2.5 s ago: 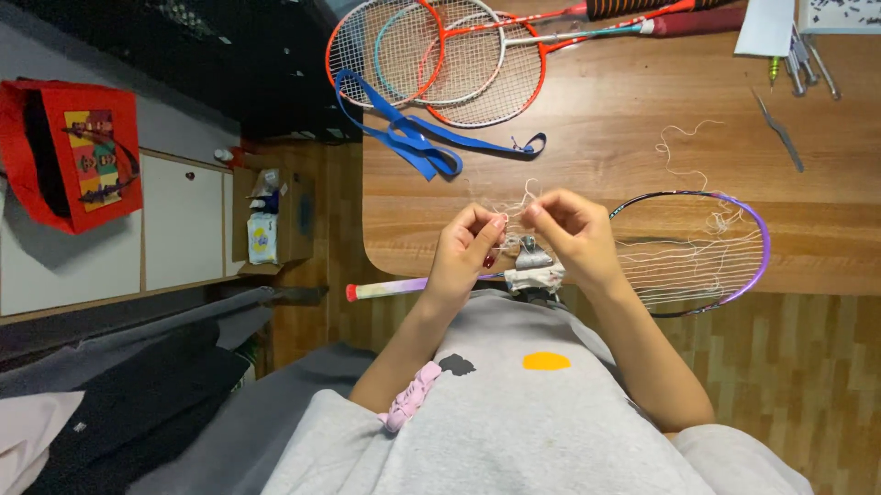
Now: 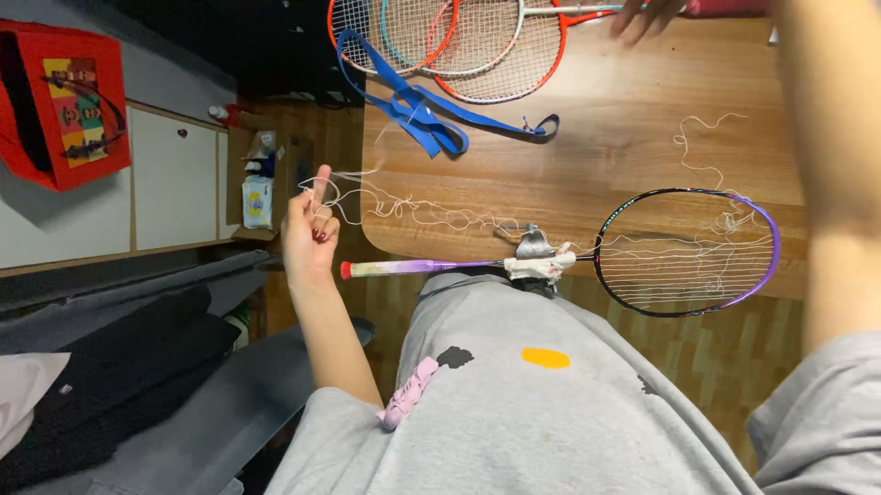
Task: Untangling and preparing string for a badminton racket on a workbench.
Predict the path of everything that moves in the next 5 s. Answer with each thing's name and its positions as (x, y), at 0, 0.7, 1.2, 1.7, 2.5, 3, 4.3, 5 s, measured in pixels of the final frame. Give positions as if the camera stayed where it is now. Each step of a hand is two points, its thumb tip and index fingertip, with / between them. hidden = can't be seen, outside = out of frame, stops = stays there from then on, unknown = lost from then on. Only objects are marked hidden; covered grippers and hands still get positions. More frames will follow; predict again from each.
tangled white racket string: (361, 201) (423, 214) (433, 210) (440, 190) (390, 223) (448, 191) (492, 193) (488, 203)
left hand: (304, 193)/(310, 199) (384, 195)/(387, 194) (407, 193)/(412, 200) (415, 190)/(419, 192) (359, 205)/(363, 206) (448, 187)/(452, 191) (495, 209)/(498, 203) (499, 218)/(500, 215)

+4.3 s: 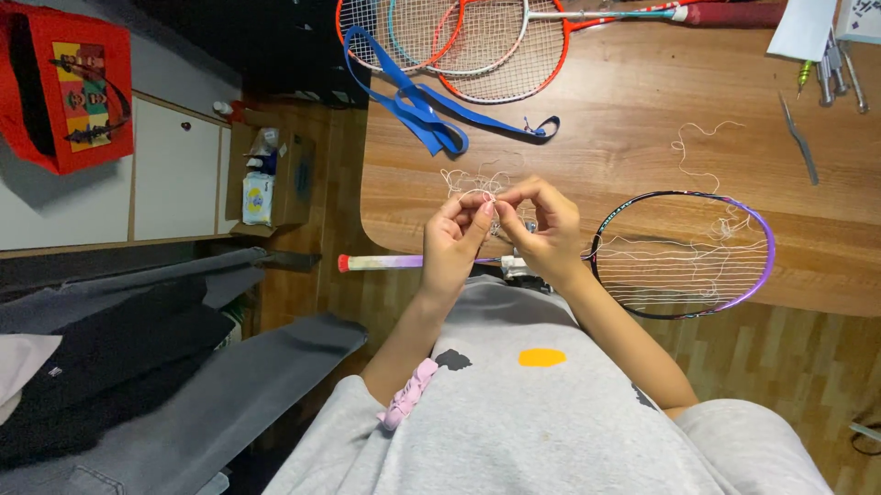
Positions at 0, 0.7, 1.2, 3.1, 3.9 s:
tangled white racket string: (485, 193) (481, 203) (494, 203) (416, 203) (418, 185)
left hand: (487, 209)/(490, 203) (491, 218)/(492, 215) (492, 218)/(490, 219) (402, 197)/(400, 199) (402, 180)/(405, 179)
right hand: (498, 208)/(504, 200) (501, 208)/(504, 202) (512, 196)/(509, 187) unknown

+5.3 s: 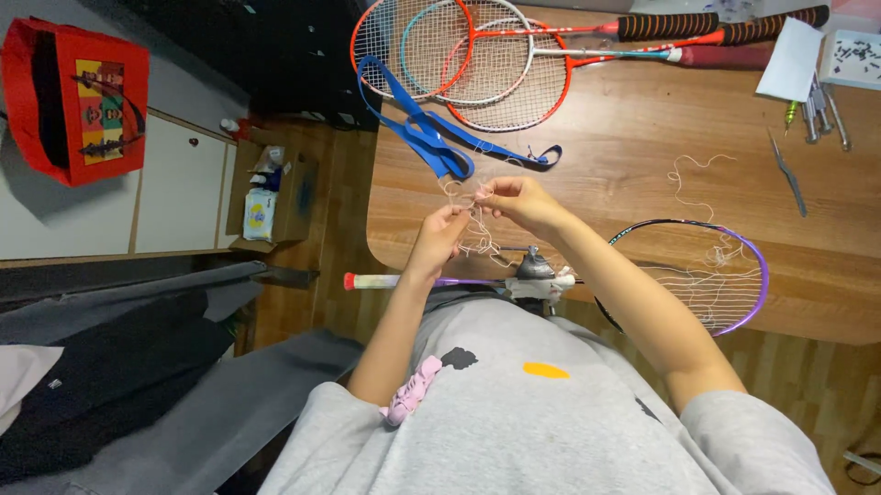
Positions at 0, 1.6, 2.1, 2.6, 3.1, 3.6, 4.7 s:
tangled white racket string: (472, 213) (391, 221) (399, 212) (481, 188) (494, 203) (502, 214) (504, 211)
left hand: (468, 212)/(472, 215) (366, 206)/(369, 209) (377, 201)/(383, 212) (464, 201)/(474, 198) (479, 211)/(485, 220) (492, 218)/(491, 237) (490, 215)/(505, 231)

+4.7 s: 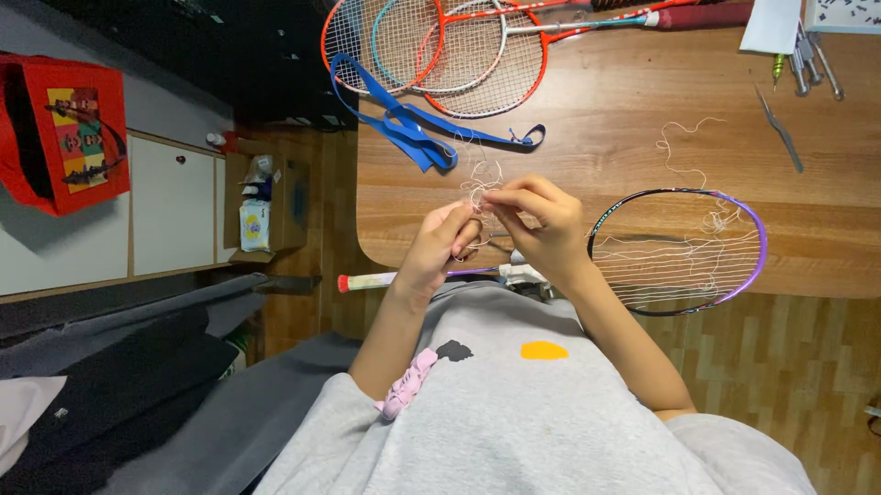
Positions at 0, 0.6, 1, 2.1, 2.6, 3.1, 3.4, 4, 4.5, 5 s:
tangled white racket string: (480, 197) (480, 205) (483, 204) (339, 159) (329, 168) (339, 177) (413, 154) (447, 203) (456, 207) (459, 200)
left hand: (468, 203)/(485, 217) (476, 207)/(491, 214) (474, 214)/(483, 224) (207, 137)/(230, 144) (42, 156)/(10, 129) (299, 122)/(304, 100) (403, 184)/(410, 159) (433, 225)/(441, 200) (425, 220)/(435, 211) (431, 219)/(444, 211)
right hand: (491, 206)/(487, 191) (492, 203)/(490, 187) (514, 167)/(513, 164) (500, 183)/(497, 183) (616, 156)/(617, 179) (481, 255)/(475, 190) (414, 184)/(416, 166) (470, 192)/(459, 198) (522, 170)/(514, 174) (514, 154)/(500, 156)

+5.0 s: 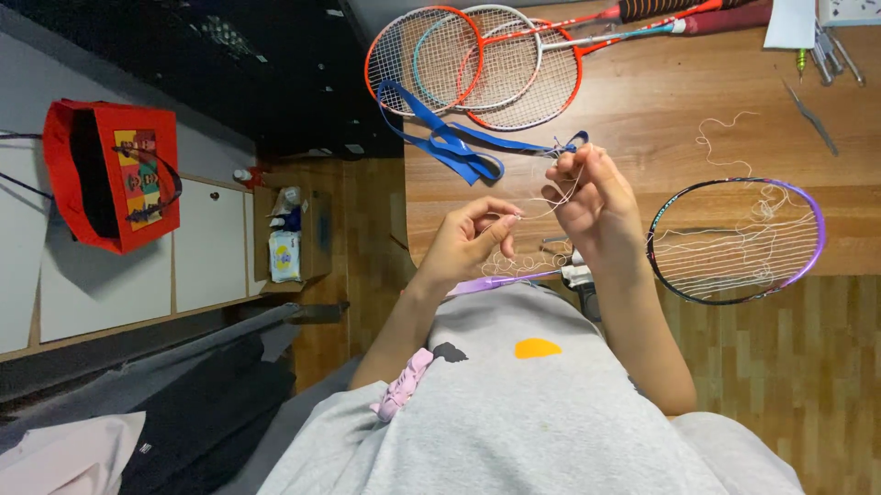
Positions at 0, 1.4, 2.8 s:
tangled white racket string: (540, 203) (488, 220) (478, 231)
left hand: (511, 225)/(521, 216) (476, 229)/(487, 214) (474, 226)/(481, 217)
right hand: (598, 155)/(584, 158) (501, 207)/(501, 199) (487, 228)/(493, 219)

